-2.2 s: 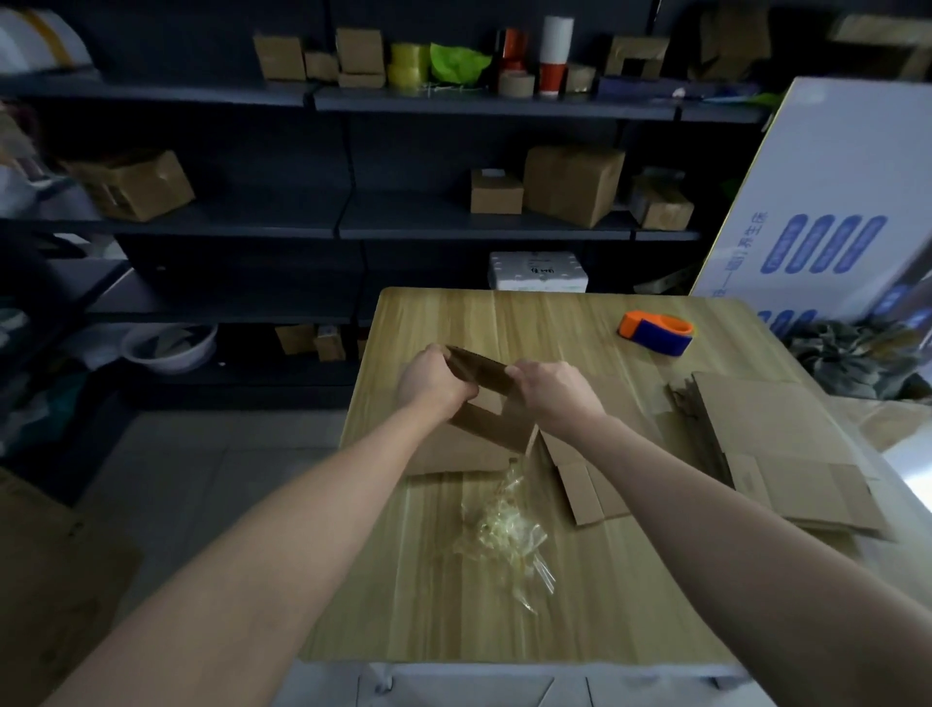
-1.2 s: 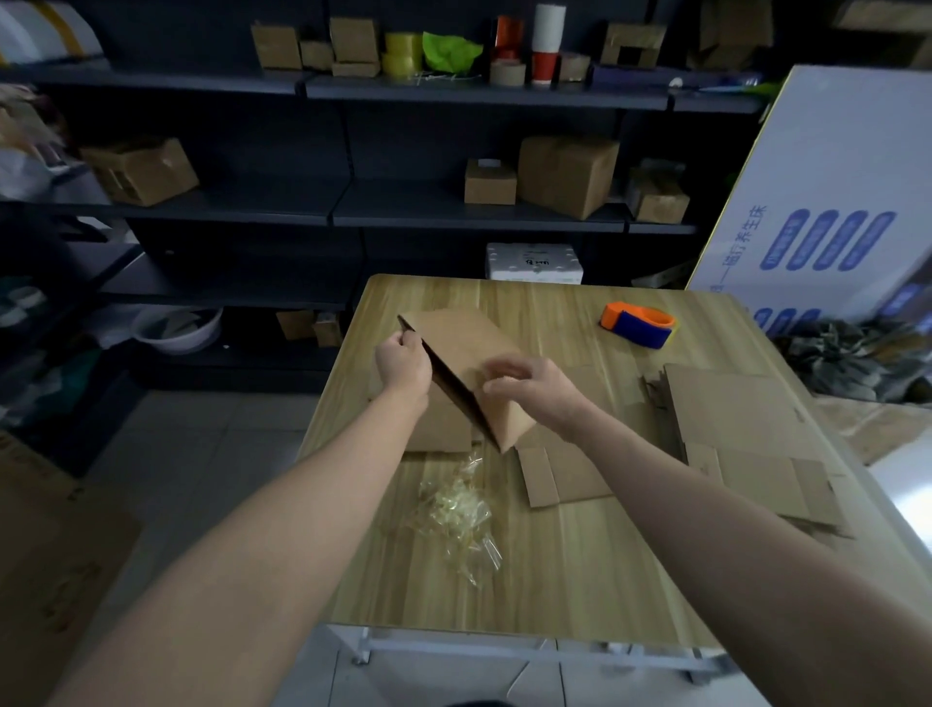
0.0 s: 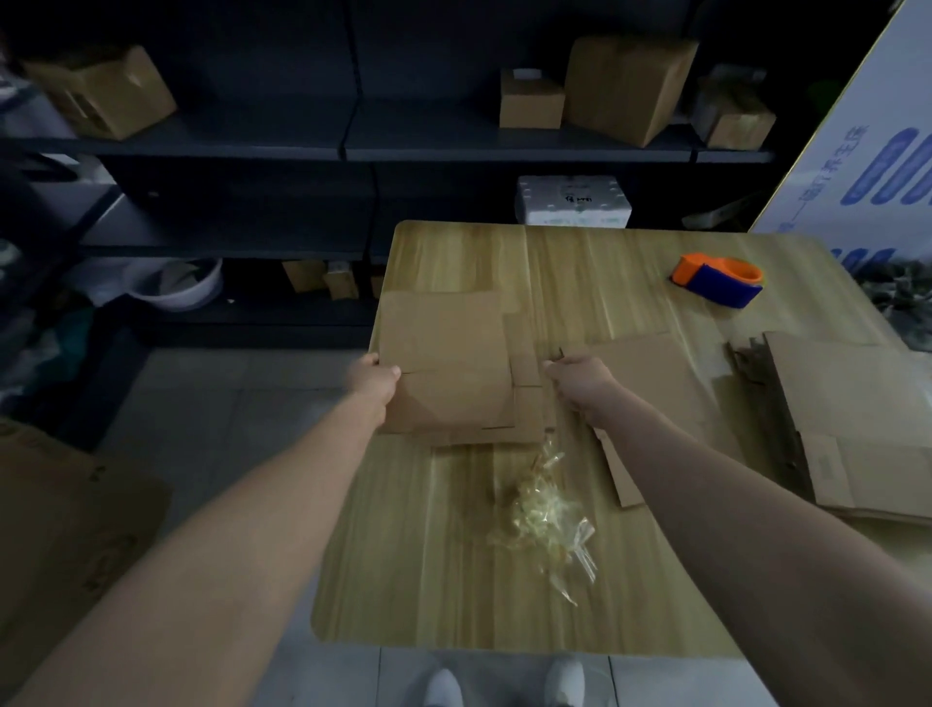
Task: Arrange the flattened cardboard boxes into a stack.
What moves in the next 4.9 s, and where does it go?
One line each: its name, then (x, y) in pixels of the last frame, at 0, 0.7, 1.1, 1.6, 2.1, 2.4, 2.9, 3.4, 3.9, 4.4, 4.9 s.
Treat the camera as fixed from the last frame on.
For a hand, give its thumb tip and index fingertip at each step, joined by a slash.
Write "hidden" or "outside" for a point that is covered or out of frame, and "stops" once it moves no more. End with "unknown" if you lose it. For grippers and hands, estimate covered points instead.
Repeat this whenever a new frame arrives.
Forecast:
small brown cardboard box: (444, 359) (442, 383) (434, 362) (485, 384) (500, 383) (492, 385) (457, 388) (450, 392) (438, 389) stops
small flattened box with slit flaps: (524, 379) (515, 366) (522, 348) (647, 341) (639, 372) (636, 382) (617, 394) (621, 405) (657, 405) (648, 415) (657, 408)
flattened box with small printed mark: (859, 423) (859, 423) (859, 423) (859, 423) (859, 423) (859, 423) (859, 423) (859, 423) (859, 423) (859, 423) (838, 432)
left hand: (396, 369)/(384, 356) (395, 393)/(385, 383) (390, 382)/(384, 370) (444, 384)/(438, 384) (486, 385)/(454, 383) (465, 384)/(445, 382) (428, 378)/(408, 372) (426, 367)/(403, 357) (604, 394)/(584, 387) (589, 413)/(599, 405) (626, 401)/(601, 398)
right hand: (540, 361)/(548, 371) (521, 372)/(532, 380) (572, 347)/(572, 342) (717, 348)/(720, 336) (708, 372)/(708, 362) (706, 376)/(704, 366) (687, 385)/(681, 377) (704, 413)/(698, 399) (738, 414)/(726, 399) (792, 402)/(777, 396) (862, 429)/outside

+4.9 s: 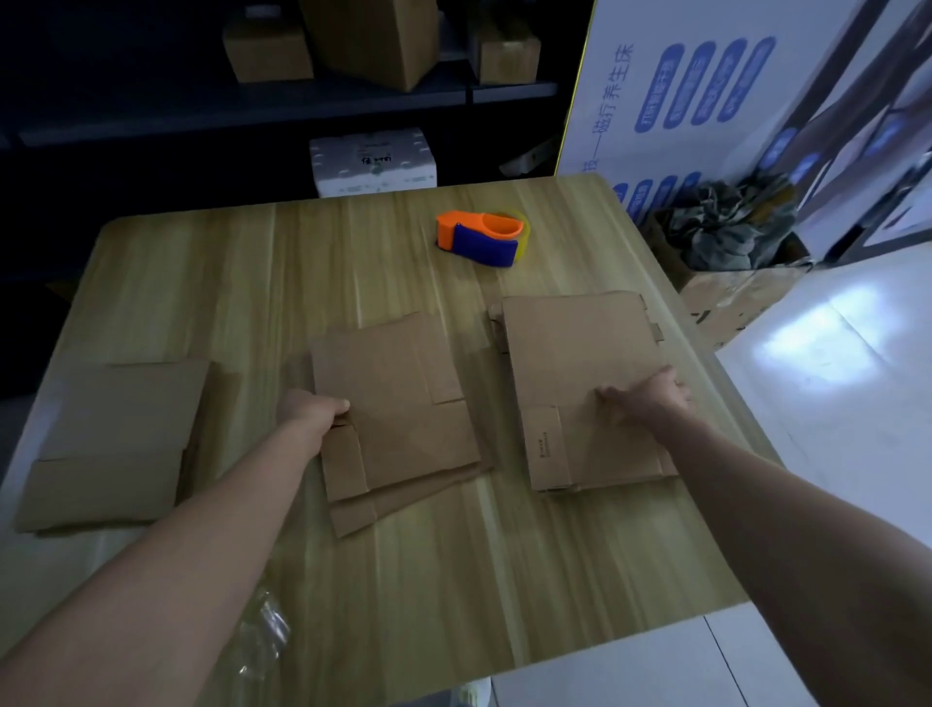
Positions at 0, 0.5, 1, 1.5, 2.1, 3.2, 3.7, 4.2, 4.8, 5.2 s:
small flattened box with slit flaps: (393, 405) (396, 407) (298, 358) (237, 398) (248, 415) (119, 437) (135, 436) (125, 433) stops
flattened box with small printed mark: (587, 389) (586, 392) (531, 355) (399, 411) (420, 414) (423, 408) (423, 408) (423, 408) (420, 421) (427, 425)
flattened box with long top flap: hidden hidden (612, 378) (612, 378) (612, 378) (612, 378) (612, 378) (612, 378) (585, 391) (580, 402)
left hand: (348, 407)/(329, 407) (345, 403)/(334, 398) (235, 366)/(224, 370) (169, 418)/(167, 412) (175, 419)/(180, 409) (72, 431)/(71, 430) (103, 430)/(75, 433) (320, 384)/(293, 369) (392, 439)/(337, 407) (392, 439)/(323, 402)
right hand: (594, 387)/(669, 374) (599, 394)/(665, 384) (581, 325)/(599, 331) (404, 378)/(443, 386) (456, 392)/(487, 370) (251, 392)/(256, 388) (276, 389)/(272, 386) (464, 367)/(469, 357) (601, 405)/(673, 388) (601, 417)/(677, 397)

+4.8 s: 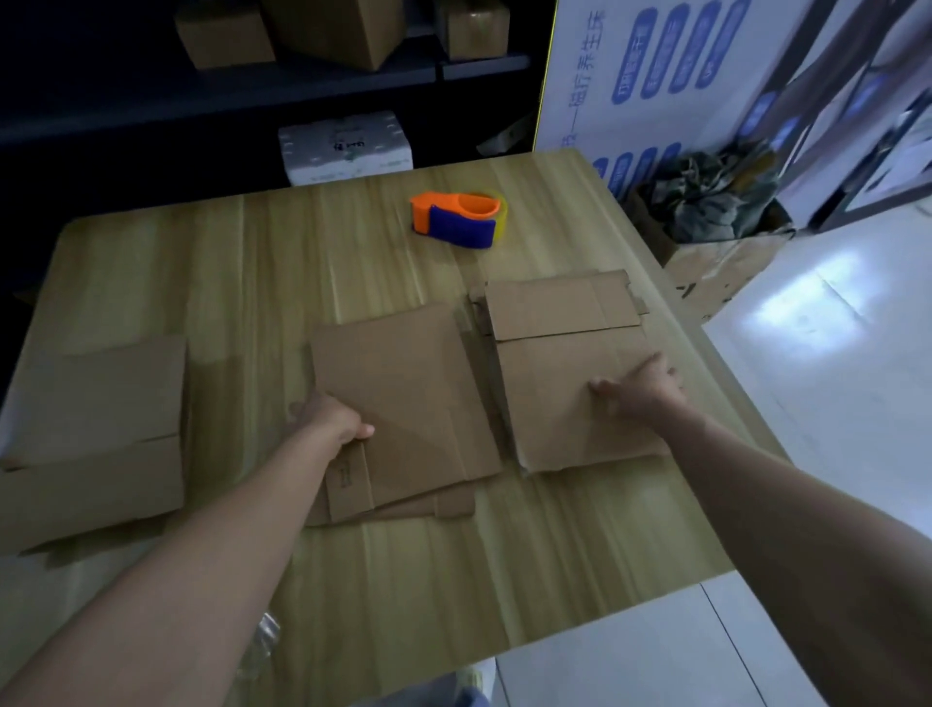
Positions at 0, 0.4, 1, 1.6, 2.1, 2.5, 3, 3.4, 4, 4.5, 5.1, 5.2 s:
flattened box with small printed mark: (403, 410) (411, 412) (409, 412) (407, 411) (385, 368) (387, 412) (393, 399) (393, 399) hidden hidden hidden hidden
flattened box with long top flap: (572, 370) (568, 382) (554, 373) (556, 366) (617, 324) (570, 365) (545, 376) (539, 371) (365, 417) (378, 413) (387, 409) (387, 406)
stack of flattened boxes with notched flap: (671, 437) (671, 437) (671, 437) (671, 437) (671, 437) (671, 437) (671, 437) (671, 437) (647, 408) (621, 377) (731, 393) (716, 408)
flattened brown cardboard boxes: (422, 506) (422, 506) (422, 506) (422, 506) (422, 506) (422, 506) (422, 506) (422, 506) (422, 506) (388, 517) (396, 508) (397, 506)
right hand: (586, 382)/(659, 360) (587, 394)/(663, 370) (592, 378)/(651, 352) (594, 365)/(634, 356) (662, 327)/(690, 339) (613, 359)/(646, 355) (593, 370)/(621, 354) (628, 358)/(624, 362) unknown

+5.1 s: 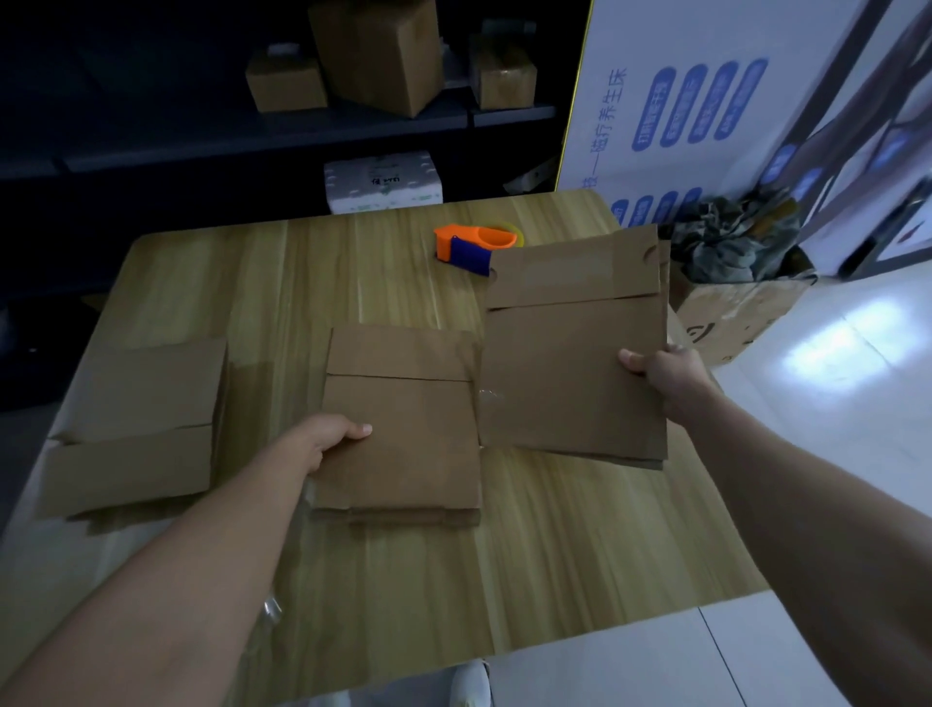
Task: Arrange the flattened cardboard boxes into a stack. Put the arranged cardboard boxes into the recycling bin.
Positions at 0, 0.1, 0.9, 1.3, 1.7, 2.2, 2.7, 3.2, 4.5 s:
flattened box with long top flap: (399, 420) (398, 418) (77, 356) outside outside hidden hidden hidden hidden
stack of flattened boxes with notched flap: (575, 350) (566, 359) hidden hidden outside outside outside outside outside
left hand: (373, 436)/(359, 442) (374, 424)/(363, 433) outside outside unknown
right hand: (619, 355)/(631, 352) (620, 351)/(630, 348) (417, 268)/(428, 273) outside/(21, 341) outside outside outside outside outside

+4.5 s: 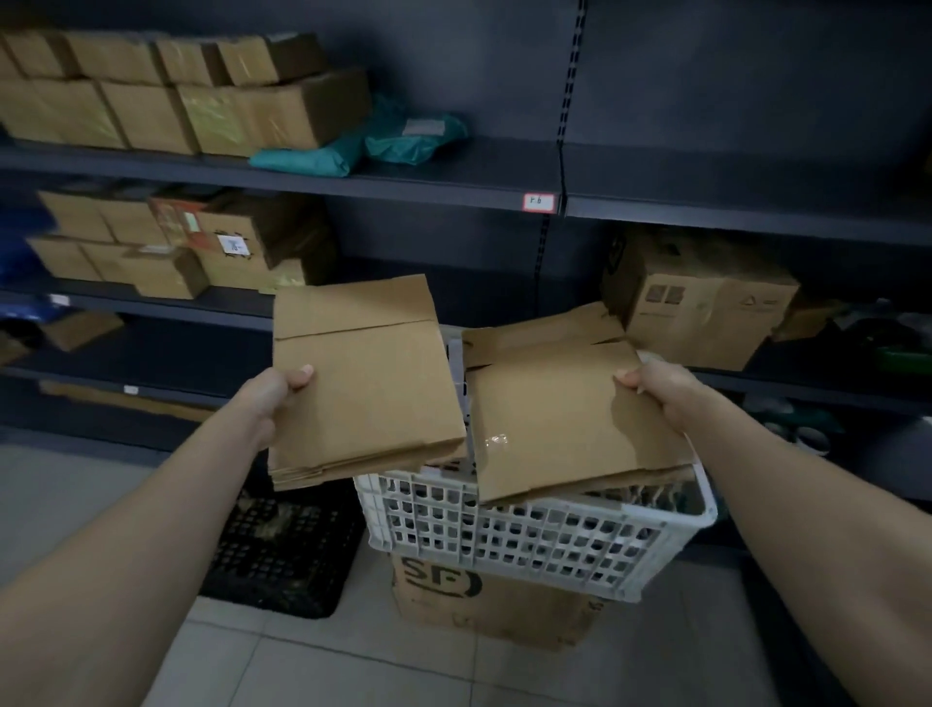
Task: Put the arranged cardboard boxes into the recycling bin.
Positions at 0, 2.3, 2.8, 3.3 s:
flattened box with long top flap: (364, 379) (428, 367) (441, 368) (443, 369)
stack of flattened boxes with notched flap: (568, 408) (573, 462) (565, 462) (557, 462)
left hand: (315, 369)/(308, 381) (389, 367)/(391, 383) (398, 370)/(402, 382) (401, 368)/(407, 380)
right hand: (611, 379)/(623, 379) (632, 435)/(625, 443) unknown

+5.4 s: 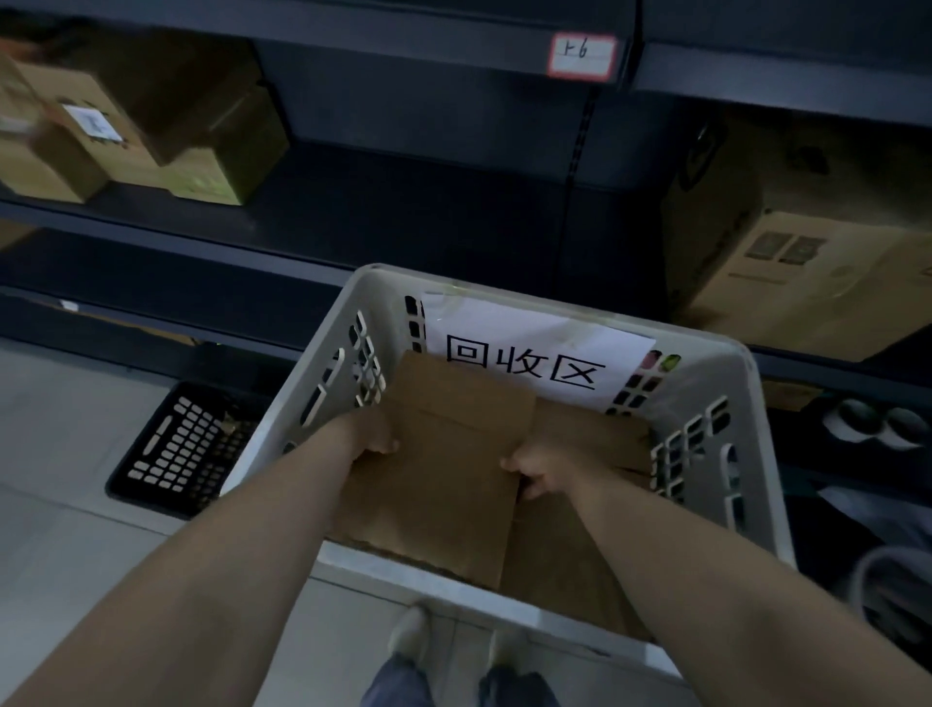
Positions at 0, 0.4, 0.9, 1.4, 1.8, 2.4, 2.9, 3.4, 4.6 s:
flattened box with long top flap: (434, 466) (418, 472) (416, 471) (415, 470) (415, 470) (415, 470) hidden hidden hidden
right hand: (503, 463)/(505, 459) (474, 463)/(479, 467) unknown

